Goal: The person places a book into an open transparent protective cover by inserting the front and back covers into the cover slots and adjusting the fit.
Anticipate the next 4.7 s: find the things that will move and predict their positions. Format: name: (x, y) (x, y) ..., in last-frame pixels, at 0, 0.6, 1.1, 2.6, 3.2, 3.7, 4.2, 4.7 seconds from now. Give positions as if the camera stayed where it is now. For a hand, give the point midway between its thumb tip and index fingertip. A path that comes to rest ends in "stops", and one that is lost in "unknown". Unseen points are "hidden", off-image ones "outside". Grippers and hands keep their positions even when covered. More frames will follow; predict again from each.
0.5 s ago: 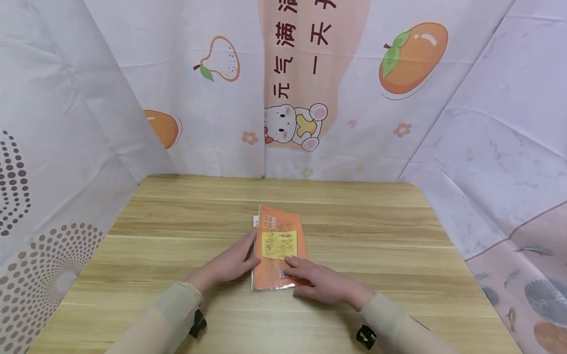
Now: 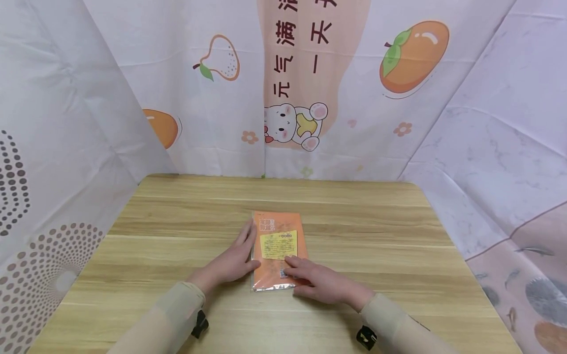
left hand: (262, 244) (266, 252) (266, 254) (268, 258) (269, 258) (270, 262) (286, 262) (285, 267)

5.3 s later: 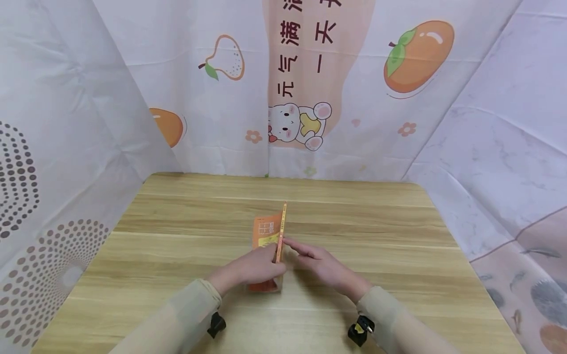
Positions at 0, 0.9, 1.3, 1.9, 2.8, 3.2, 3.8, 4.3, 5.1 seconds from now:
orange book in a transparent cover: (274, 247) (287, 240) (295, 236) (298, 231) (293, 241) (290, 246) (292, 252) stops
left hand: (287, 262) (293, 247) (295, 246) (288, 241) (278, 262) (274, 271) (273, 276) (279, 256) (286, 272)
right hand: (293, 249) (301, 232) (316, 229) (315, 236) (312, 241) (311, 244) (314, 250) (316, 247) (305, 271)

